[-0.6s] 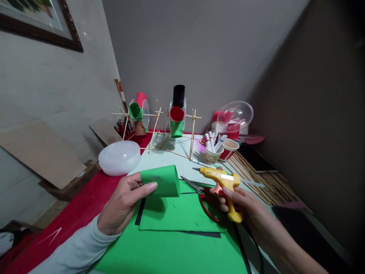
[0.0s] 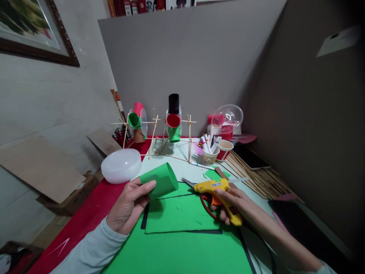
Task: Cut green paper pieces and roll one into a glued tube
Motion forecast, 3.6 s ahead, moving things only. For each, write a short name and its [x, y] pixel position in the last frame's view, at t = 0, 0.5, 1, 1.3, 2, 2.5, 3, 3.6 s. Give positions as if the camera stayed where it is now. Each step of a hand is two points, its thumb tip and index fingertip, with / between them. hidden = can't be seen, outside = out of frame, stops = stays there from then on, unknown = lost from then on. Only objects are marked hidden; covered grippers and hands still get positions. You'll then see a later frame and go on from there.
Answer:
green paper tube: [159, 181] [160, 181] [175, 192] [181, 191] [176, 207] [173, 216] [177, 207] [172, 209]
yellow hot glue gun: [217, 190] [225, 199] stops
left hand: [160, 182]/[160, 175] [159, 183]/[159, 177] [175, 198]/[167, 198] [173, 193]/[167, 199] [177, 205]/[173, 197] [168, 196]/[163, 200] [179, 208]/[176, 203] [157, 209]/[170, 207]
right hand: [214, 189]/[215, 199] [235, 190]/[236, 195] [184, 193]/[187, 174] [191, 188]/[192, 175] [184, 202]/[184, 183] [180, 208]/[179, 188] [184, 200]/[185, 182] [190, 193]/[186, 205]

